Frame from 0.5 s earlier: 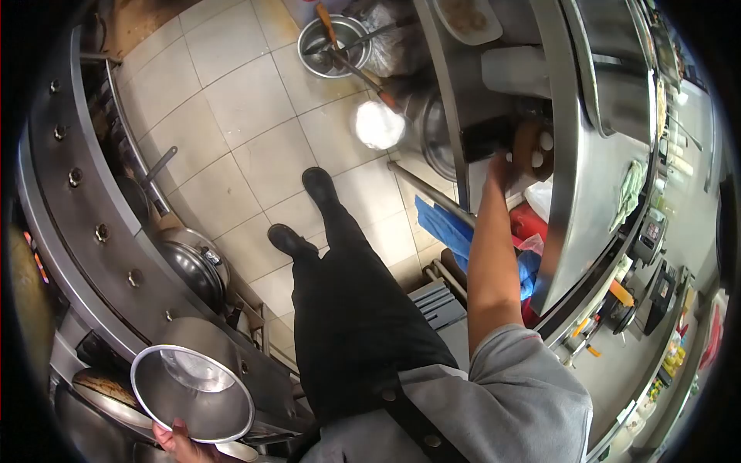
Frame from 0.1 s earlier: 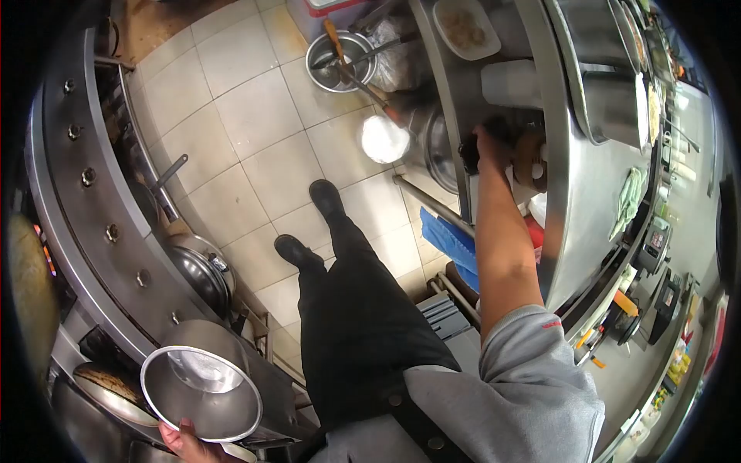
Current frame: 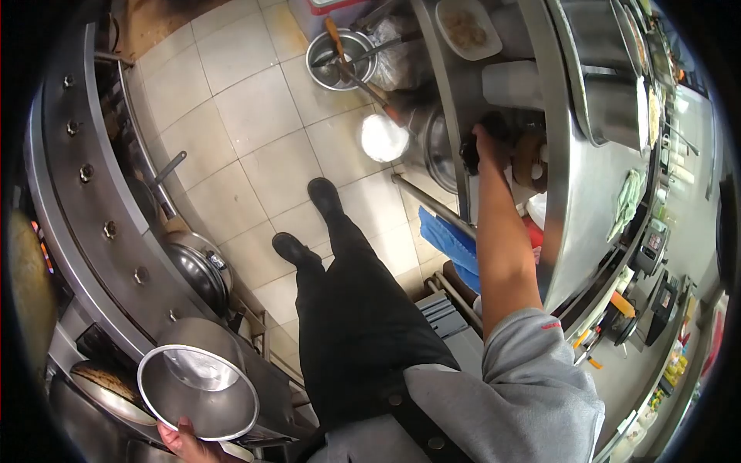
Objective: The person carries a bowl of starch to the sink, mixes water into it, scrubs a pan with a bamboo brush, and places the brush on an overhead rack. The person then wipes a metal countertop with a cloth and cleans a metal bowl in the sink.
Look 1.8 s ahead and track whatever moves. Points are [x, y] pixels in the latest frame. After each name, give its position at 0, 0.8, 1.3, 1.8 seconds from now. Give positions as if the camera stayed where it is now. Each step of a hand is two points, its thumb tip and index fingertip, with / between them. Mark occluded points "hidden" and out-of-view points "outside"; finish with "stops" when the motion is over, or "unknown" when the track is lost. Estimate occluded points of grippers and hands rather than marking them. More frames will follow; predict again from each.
stainless steel bowl: [199, 384] [214, 372] [206, 427] outside
black phone: [482, 141] [487, 180] hidden hidden
left hand: [179, 417]/[164, 404] [190, 410]/[179, 399] [198, 460]/[186, 447] outside
right hand: [476, 135]/[500, 148] [481, 168]/[505, 197] [464, 165]/[477, 172] [284, 186]/[290, 172]

